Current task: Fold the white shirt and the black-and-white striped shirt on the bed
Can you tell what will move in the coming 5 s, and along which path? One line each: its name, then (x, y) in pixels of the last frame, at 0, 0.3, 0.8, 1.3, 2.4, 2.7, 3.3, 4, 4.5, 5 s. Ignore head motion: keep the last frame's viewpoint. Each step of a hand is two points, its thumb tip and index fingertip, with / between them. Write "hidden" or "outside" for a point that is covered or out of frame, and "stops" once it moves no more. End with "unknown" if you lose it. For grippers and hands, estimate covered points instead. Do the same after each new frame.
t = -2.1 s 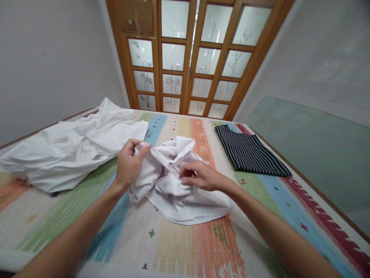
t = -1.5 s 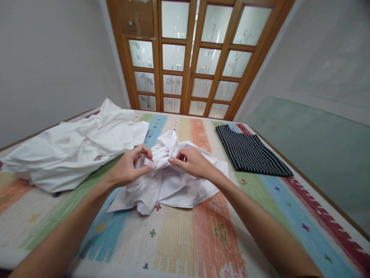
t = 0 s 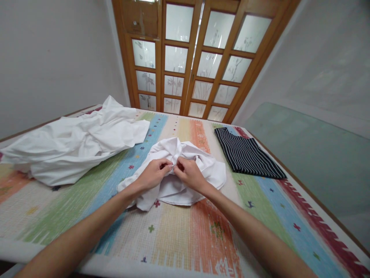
white shirt: (173, 175) (173, 177) (175, 178) (175, 183) (170, 187) (176, 176) (162, 150) (159, 165) (74, 73) (80, 127)
black-and-white striped shirt: (247, 154) (247, 154) (247, 154) (247, 154) (247, 154) (247, 154) (247, 154) (247, 154) (247, 154) (254, 151)
left hand: (174, 167)/(176, 170) (169, 166)/(171, 168) (165, 154)/(166, 157) (188, 167)/(184, 166) (186, 171)/(185, 177) (174, 156)/(172, 160) (78, 123)/(79, 132) unknown
right hand: (175, 168)/(178, 171) (195, 152)/(196, 156) (184, 154)/(190, 164) (186, 156)/(187, 162) (184, 168)/(185, 173) (214, 143)/(217, 148) (247, 137)/(245, 141) (184, 152)/(176, 157) (228, 161)/(228, 158) (234, 155)/(233, 154)

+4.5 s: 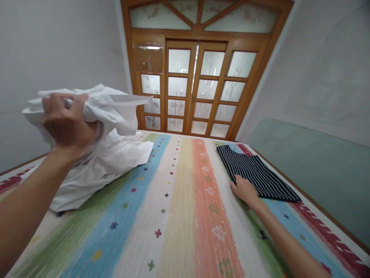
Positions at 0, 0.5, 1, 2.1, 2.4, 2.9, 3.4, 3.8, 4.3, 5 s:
white shirt: (95, 112) (93, 152) stops
black-and-white striped shirt: (254, 173) (258, 173) (203, 208) (198, 211) (190, 209) (179, 204) (171, 205) (171, 206) (181, 198) (184, 205)
left hand: (103, 114)/(87, 99) (119, 149)/(111, 138) (185, 202)/(187, 190) (172, 181)/(172, 176) (156, 170)/(156, 173) (129, 177)/(125, 185) (170, 216)/(172, 197) (191, 215)/(187, 198) (185, 171)/(186, 171) (185, 170)/(188, 169)
right hand: (233, 182)/(234, 178) (239, 175)/(238, 174) (203, 189)/(203, 194) (185, 200)/(182, 203) (196, 182)/(193, 175) (226, 176)/(223, 176) (175, 161)/(180, 161) (173, 159)/(172, 156) (190, 144)/(186, 139) (189, 164)/(196, 172)

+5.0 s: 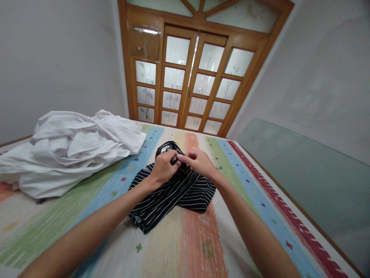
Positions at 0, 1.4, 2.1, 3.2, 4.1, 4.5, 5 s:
black-and-white striped shirt: (173, 189) (170, 193) (165, 200) (165, 205) stops
left hand: (177, 161)/(179, 160) (164, 153)/(167, 154) (161, 168)/(163, 167) (175, 177)/(177, 180) (184, 176)/(185, 171) (186, 172)/(190, 173) (182, 172)/(184, 173)
right hand: (181, 156)/(187, 163) (201, 159)/(203, 164) (177, 167)/(182, 176) (178, 174)/(183, 181) (195, 145)/(198, 150) (184, 161)/(192, 171) (185, 168)/(186, 172)

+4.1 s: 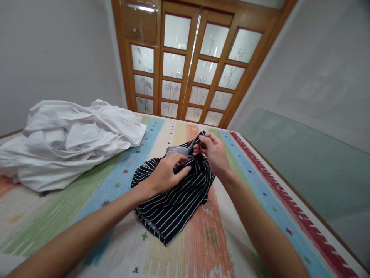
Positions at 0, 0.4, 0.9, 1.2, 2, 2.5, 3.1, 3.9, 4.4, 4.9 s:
black-and-white striped shirt: (172, 193) (171, 195) (171, 195) (168, 195) (169, 197) (169, 199) (172, 175) (150, 180) (174, 171) (167, 178)
left hand: (188, 168)/(189, 163) (190, 164)/(193, 165) (185, 164)/(187, 165) (176, 160)/(179, 161) (184, 167)/(184, 172) (186, 170)/(189, 174) (168, 137)/(171, 142) (170, 97)/(171, 104) (167, 138)/(169, 143) (155, 186)/(156, 190)
right hand: (200, 136)/(202, 141) (188, 152)/(196, 162) (188, 159)/(190, 163) (181, 160)/(181, 163) (184, 162)/(186, 168) (185, 163)/(186, 166) (211, 129)/(210, 136) (170, 167)/(177, 168) (206, 144)/(203, 142) (179, 172)/(186, 176)

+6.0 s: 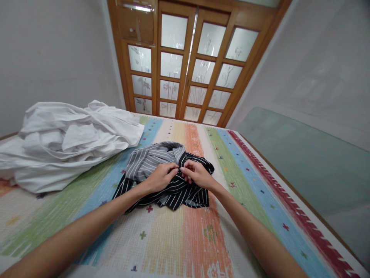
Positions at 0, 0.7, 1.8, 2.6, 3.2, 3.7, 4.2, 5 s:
left hand: (179, 170)/(181, 175) (164, 162)/(167, 163) (179, 167)/(177, 165) (177, 166)/(181, 169) (167, 160)/(169, 162) (180, 168)/(182, 167) (181, 171)/(182, 176) (170, 154)/(170, 155)
right hand: (180, 170)/(184, 172) (205, 152)/(206, 155) (180, 163)/(181, 169) (194, 160)/(196, 164) (179, 162)/(184, 172) (183, 165)/(186, 172) (183, 174)/(187, 178) (186, 160)/(187, 179)

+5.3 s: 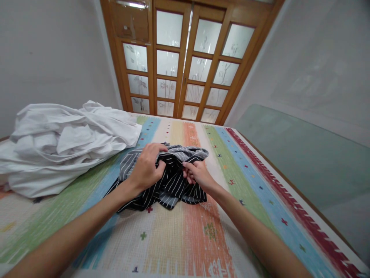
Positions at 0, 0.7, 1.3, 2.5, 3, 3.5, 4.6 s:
black-and-white striped shirt: (164, 178) (161, 177) (159, 177) (160, 179) (114, 147) (63, 112) (80, 119)
left hand: (164, 159)/(169, 155) (182, 170)/(185, 171) (180, 170)/(181, 173) (157, 183)/(151, 152) unknown
right hand: (181, 162)/(185, 175) (185, 170)/(185, 180) (185, 168)/(187, 173) (180, 163)/(179, 157) (175, 162)/(167, 154) (177, 181)/(173, 173) (189, 172)/(187, 163)

